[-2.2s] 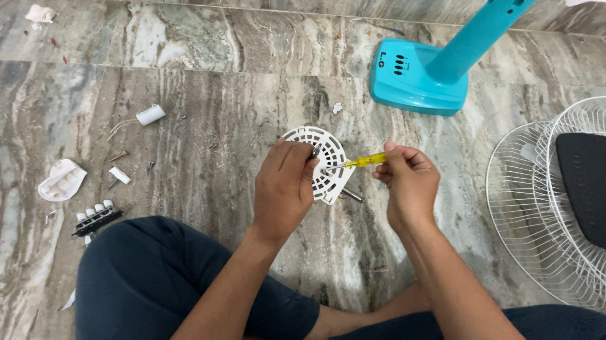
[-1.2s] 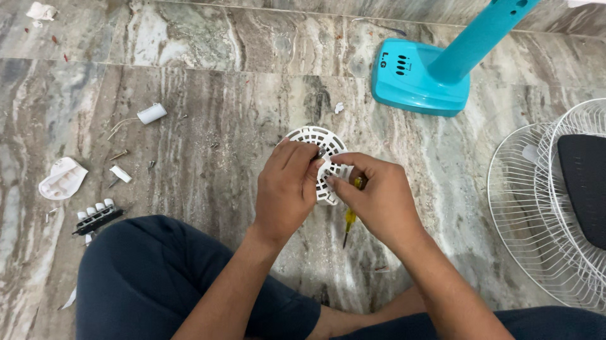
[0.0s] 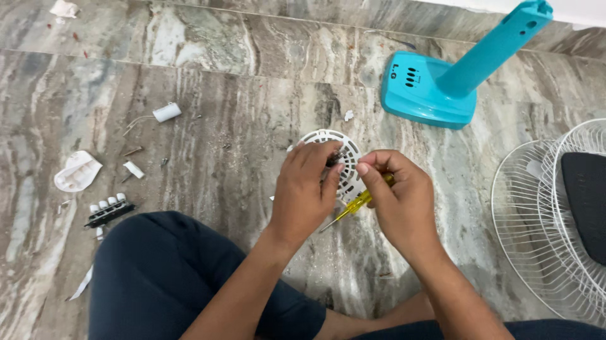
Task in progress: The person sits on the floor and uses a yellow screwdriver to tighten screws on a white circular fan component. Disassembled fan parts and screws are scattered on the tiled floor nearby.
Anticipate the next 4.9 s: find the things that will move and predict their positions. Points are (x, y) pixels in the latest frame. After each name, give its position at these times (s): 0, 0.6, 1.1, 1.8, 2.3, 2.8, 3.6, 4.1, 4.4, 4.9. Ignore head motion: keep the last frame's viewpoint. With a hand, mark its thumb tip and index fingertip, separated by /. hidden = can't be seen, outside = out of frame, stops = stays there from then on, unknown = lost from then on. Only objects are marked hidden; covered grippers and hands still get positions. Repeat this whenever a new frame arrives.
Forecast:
yellow screwdriver: (358, 202) (326, 206) (321, 196) (345, 187) (357, 208) (410, 191) (411, 166) (386, 164) (382, 160) (376, 164)
white round fan motor housing: (329, 167) (380, 174) (380, 174) (380, 174) (380, 174) (356, 169) (333, 171) (334, 180) stops
small metal screw: hidden (329, 169) (326, 165) (323, 161) (211, 164) stops
left hand: (342, 164)/(339, 147) (320, 175)/(329, 165) (292, 163)/(297, 153) (316, 148)/(323, 134) (310, 142)/(316, 126) (342, 146)/(335, 131) (332, 186)/(334, 163) (344, 188)/(339, 179) (343, 188)/(340, 178) (341, 185)/(337, 174)
right hand: (361, 167)/(361, 165) (334, 173)/(328, 167) (323, 170)/(319, 168) (334, 163)/(331, 157) (342, 172)/(341, 164) (436, 192)/(438, 157) (439, 154)/(444, 129) (399, 161)/(409, 136) (393, 160)/(403, 134) (383, 169)/(393, 142)

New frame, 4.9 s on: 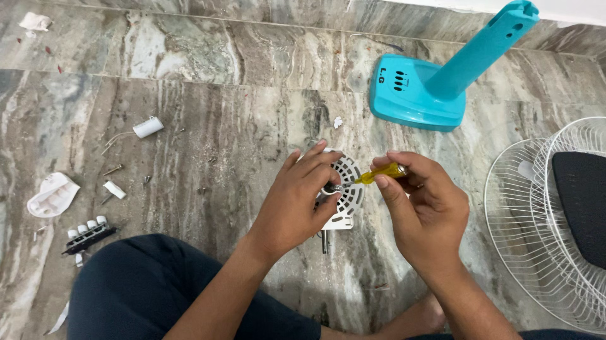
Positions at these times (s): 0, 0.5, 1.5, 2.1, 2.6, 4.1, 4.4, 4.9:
yellow screwdriver: (374, 176) (366, 174) (361, 172) stops
left hand: (337, 196)/(334, 186) (336, 192)/(337, 180) (324, 182)/(327, 173) stops
right hand: (381, 180)/(391, 153) (372, 179)/(377, 152) (374, 177)/(386, 164) (375, 173)/(379, 155) (376, 175)/(377, 157) (379, 173)/(385, 154) (375, 176)/(380, 161) (370, 179)/(381, 163)

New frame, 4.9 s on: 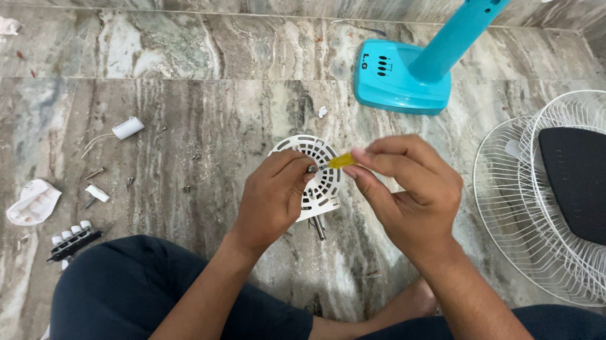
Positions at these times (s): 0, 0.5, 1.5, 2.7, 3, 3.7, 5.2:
right hand: (350, 167)/(359, 150) (348, 169)/(356, 150) (354, 167)/(354, 148) (348, 165)/(349, 142) (356, 156)/(350, 134) (351, 169)/(352, 142) (348, 168)/(351, 148)

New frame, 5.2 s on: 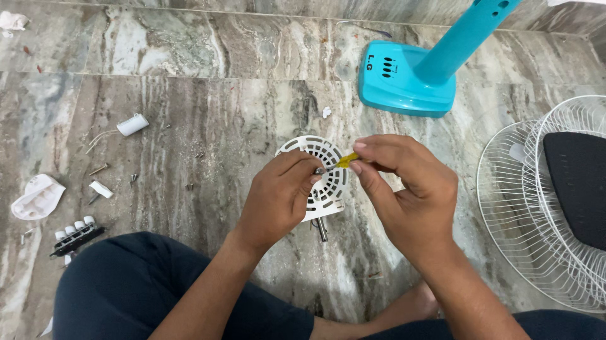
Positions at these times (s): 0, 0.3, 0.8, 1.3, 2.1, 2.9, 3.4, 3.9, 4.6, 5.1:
yellow screwdriver: (346, 161) (364, 155) (377, 153) (373, 156) (370, 154) (371, 151) (362, 157) (359, 159) (353, 159) (346, 160)
right hand: (356, 167)/(360, 147) (383, 150)/(391, 133) (404, 140)/(411, 130) (400, 145)/(402, 139) (399, 141)/(399, 135) (375, 147)/(386, 125) (360, 159)/(372, 130) (356, 166)/(366, 131) (355, 169)/(360, 134) (350, 167)/(357, 148)

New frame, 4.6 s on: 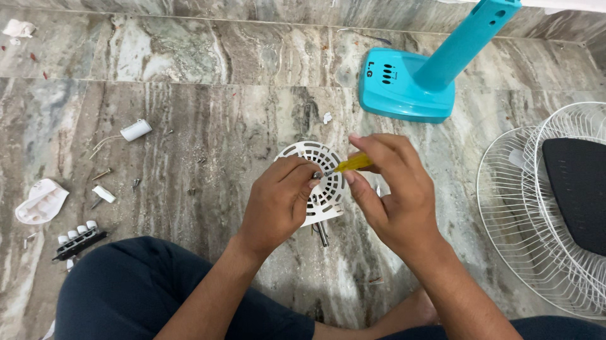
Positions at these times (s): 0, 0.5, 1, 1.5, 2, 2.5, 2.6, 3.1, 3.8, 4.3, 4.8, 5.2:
right hand: (353, 174)/(358, 140) (348, 173)/(355, 154) (356, 172)/(358, 152) (354, 171)/(362, 152) (357, 172)/(367, 163) (364, 165)/(368, 143) (361, 165)/(362, 152) (359, 167)/(362, 153) (361, 164)/(362, 147) (357, 168)/(359, 143) (357, 166)/(358, 143) (357, 166)/(358, 148)

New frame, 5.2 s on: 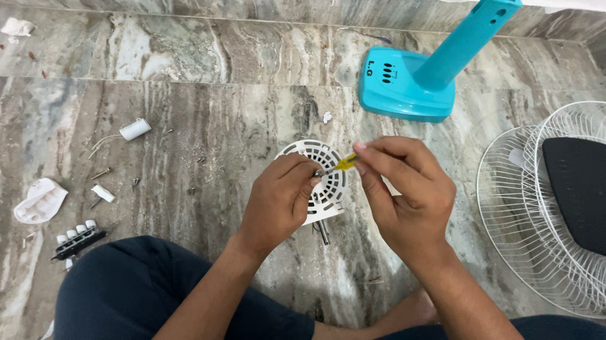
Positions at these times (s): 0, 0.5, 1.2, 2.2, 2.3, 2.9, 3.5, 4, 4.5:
yellow screwdriver: (345, 163) (345, 162) (349, 164) (349, 166) (349, 170) (349, 164) (368, 154) (377, 154) (370, 158)
right hand: (358, 165)/(359, 146) (359, 166)/(360, 147) (363, 167)/(354, 148) (348, 175)/(349, 139) (347, 173)/(350, 139) (349, 171)/(353, 134) (387, 148)/(397, 116) (401, 140)/(410, 121) (396, 147)/(397, 133)

